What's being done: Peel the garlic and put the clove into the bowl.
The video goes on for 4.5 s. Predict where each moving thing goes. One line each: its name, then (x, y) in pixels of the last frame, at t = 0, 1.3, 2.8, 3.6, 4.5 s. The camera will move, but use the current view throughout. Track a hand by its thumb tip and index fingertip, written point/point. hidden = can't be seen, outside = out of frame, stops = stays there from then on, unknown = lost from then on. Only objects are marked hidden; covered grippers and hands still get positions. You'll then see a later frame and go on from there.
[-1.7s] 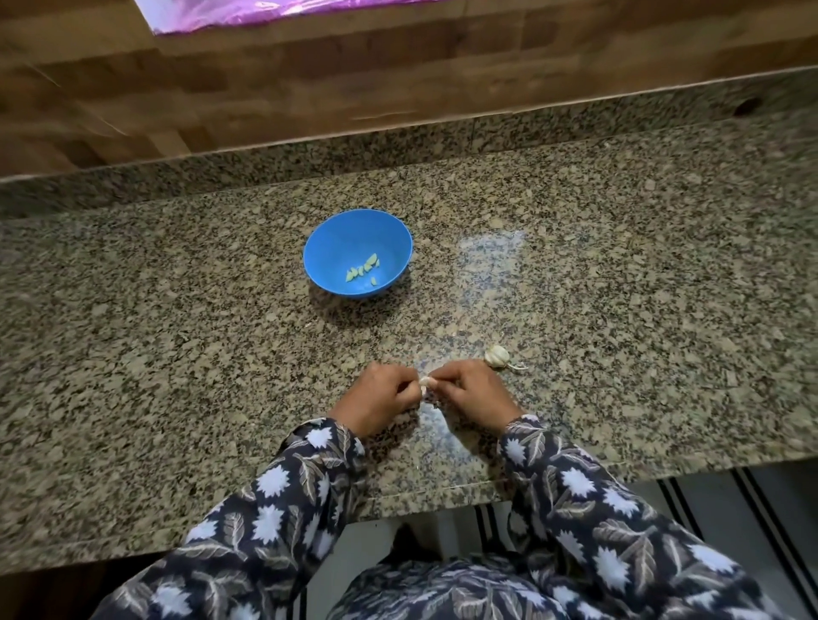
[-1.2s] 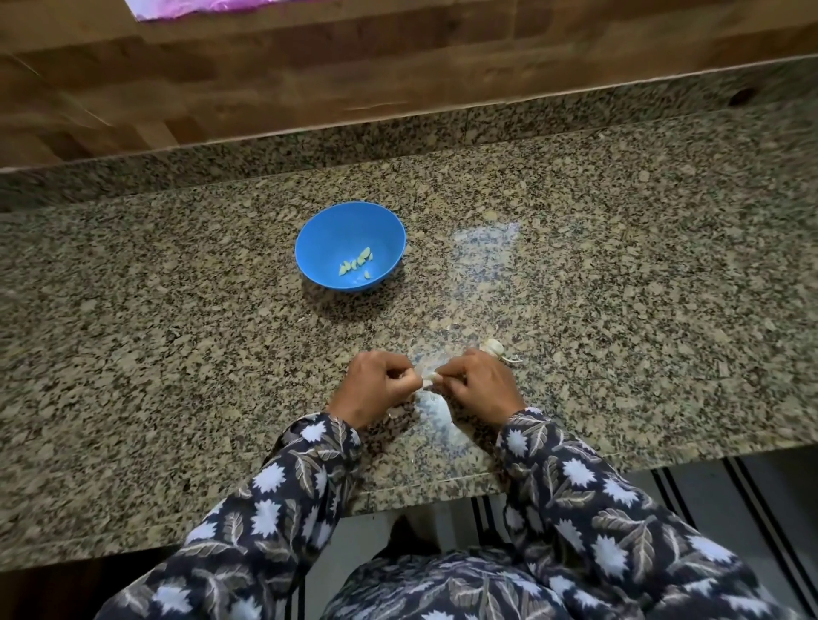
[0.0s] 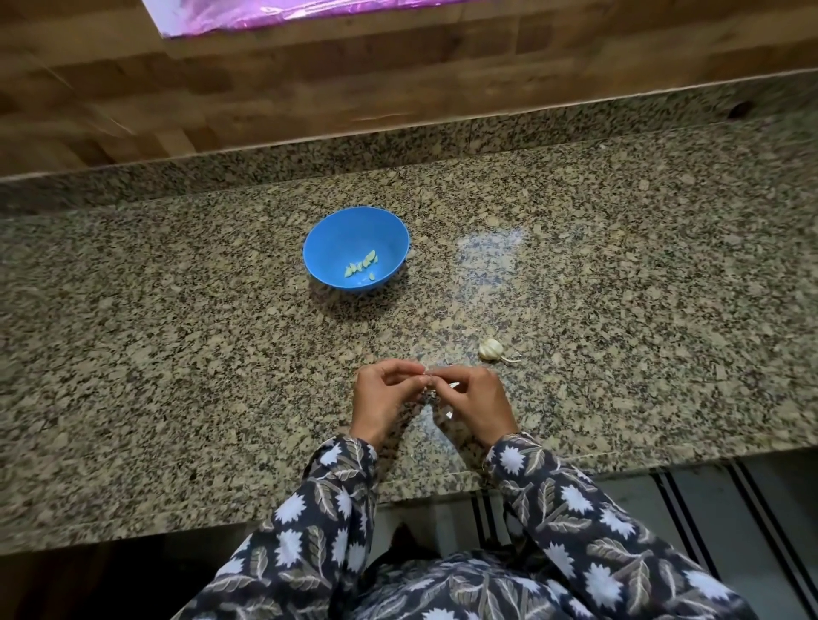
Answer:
garlic bulb with stem: (491, 349) (491, 349) (491, 349) (497, 335) (529, 308)
garlic clove: (427, 375) (435, 374) (314, 369) stops
left hand: (428, 382)/(424, 371) (430, 373)/(429, 365) (398, 388)/(357, 359) (478, 347)/(487, 321) (486, 336)/(473, 303)
right hand: (429, 378)/(427, 368) (438, 377)/(436, 371) (508, 359)/(506, 348) (512, 347)/(509, 338) (592, 380)/(590, 373)

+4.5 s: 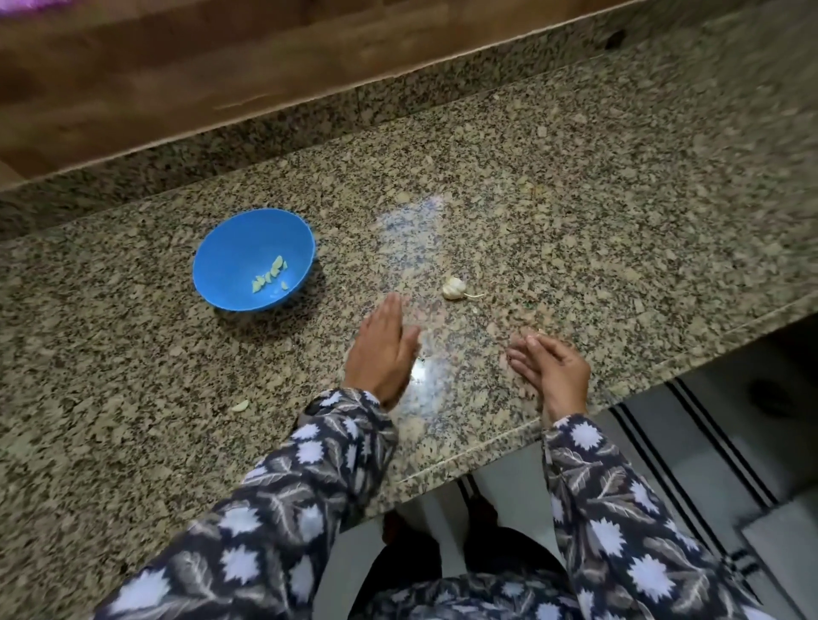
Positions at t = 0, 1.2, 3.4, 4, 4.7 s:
garlic skin scraps: hidden hidden (393, 425) (480, 428) (537, 420)
left hand: (417, 325)/(397, 291) (459, 395)/(421, 339) (320, 465)/(341, 431) (350, 477)/(342, 408) (456, 444)/(486, 430)
right hand: (527, 344)/(525, 336) (536, 345)/(525, 339) (386, 384)/(385, 392) (475, 382)/(485, 399) (540, 374)/(540, 380)

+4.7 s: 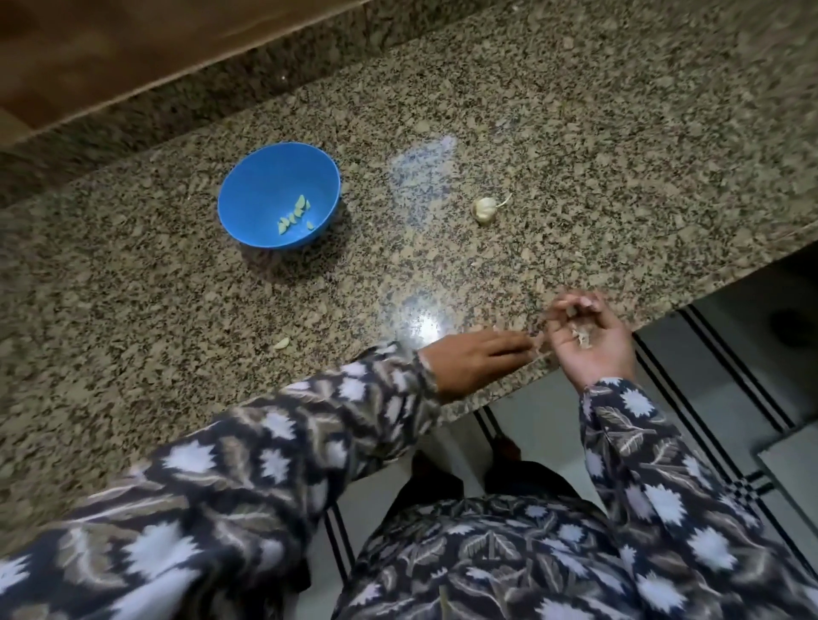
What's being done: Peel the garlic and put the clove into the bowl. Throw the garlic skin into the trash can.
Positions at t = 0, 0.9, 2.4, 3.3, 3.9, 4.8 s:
garlic skin scraps: (583, 335) (413, 361) outside hidden hidden hidden
left hand: (498, 368)/(527, 353) (342, 419)/(338, 418) outside outside outside (284, 418)/(271, 392)
right hand: (584, 290)/(588, 294) (392, 323)/(405, 334) outside outside outside (336, 378)/(327, 365)

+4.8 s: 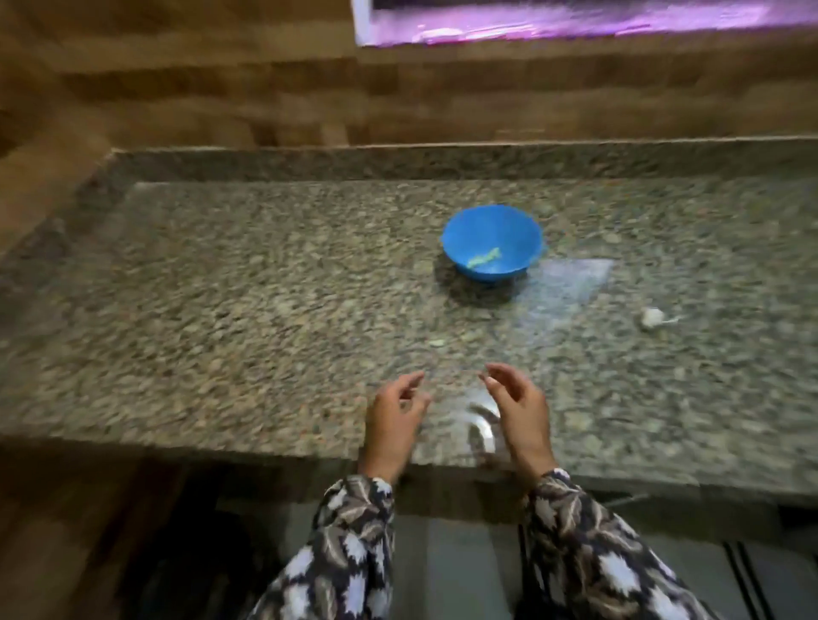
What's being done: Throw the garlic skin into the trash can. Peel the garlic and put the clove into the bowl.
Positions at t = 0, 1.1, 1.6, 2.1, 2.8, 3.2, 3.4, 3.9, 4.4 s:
garlic bulb with stem: (653, 318) (599, 317) (578, 338) (580, 334) (623, 346) (646, 352) stops
left hand: (426, 395)/(423, 371) (559, 315)/(555, 310) (566, 343)/(562, 339) (573, 336)/(572, 330) (536, 356)/(536, 354) (534, 351)/(530, 349) (539, 356)/(537, 354) (540, 359)/(537, 357) (549, 349)/(550, 357)
right hand: (483, 383)/(480, 371) (578, 331)/(587, 308) (568, 344)/(561, 334) (575, 338)/(564, 324) (589, 347)/(597, 317) (560, 353)/(570, 348) (571, 354)/(582, 334) (548, 372)/(548, 347) (556, 359)/(552, 349)

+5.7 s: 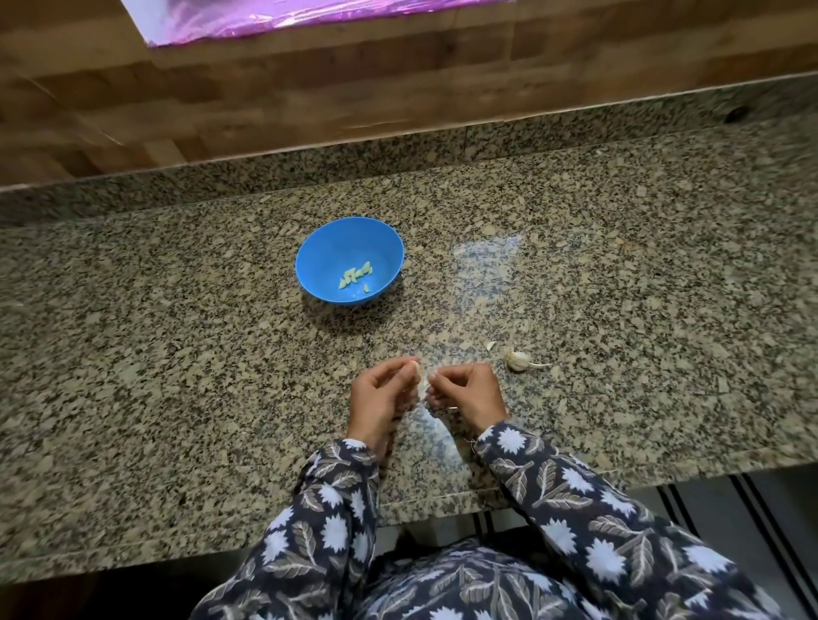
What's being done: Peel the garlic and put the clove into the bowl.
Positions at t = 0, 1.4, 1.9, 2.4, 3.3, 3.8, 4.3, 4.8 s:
left hand: (414, 370)/(416, 359) (416, 374)/(419, 360) (422, 378)/(418, 358) stops
right hand: (427, 379)/(426, 382) (421, 374)/(424, 363) (424, 374)/(424, 366) (429, 373)/(425, 367) (435, 379)/(429, 382) stops

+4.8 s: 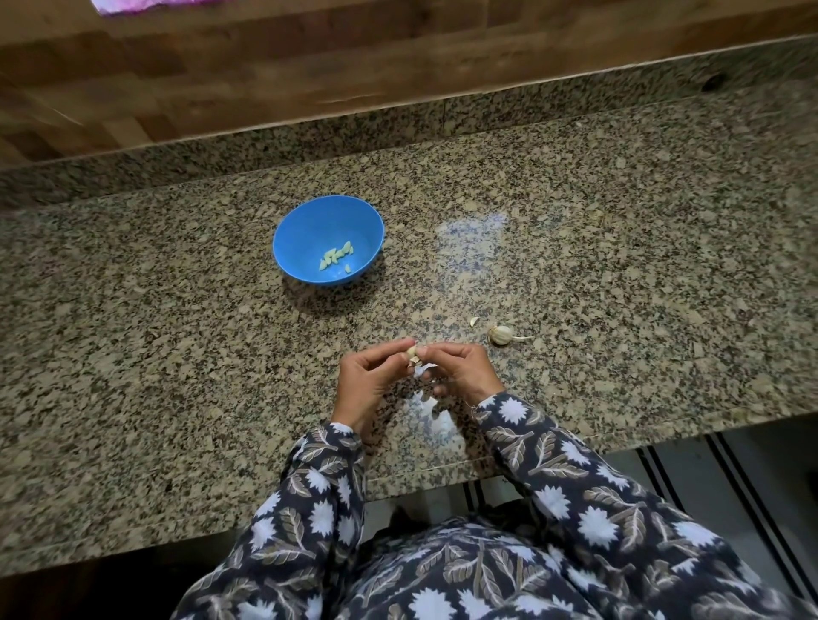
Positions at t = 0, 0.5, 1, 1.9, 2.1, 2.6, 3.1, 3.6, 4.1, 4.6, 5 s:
left hand: (409, 359)/(413, 342) (412, 365)/(414, 343) (398, 358)/(398, 343) (409, 358)/(416, 349) (416, 363)/(408, 369) (413, 349)/(413, 372) (413, 342)/(409, 345) (410, 353)/(419, 368) (415, 360)/(413, 349) stops
right hand: (417, 353)/(413, 354) (417, 358)/(411, 361) (421, 356)/(423, 369) (419, 367)/(414, 372) (417, 376)/(413, 383) (414, 354)/(407, 356) (419, 357)/(420, 364) (418, 354)/(422, 363) (419, 355)/(420, 360) (426, 358)/(415, 336) (409, 355)/(409, 351)

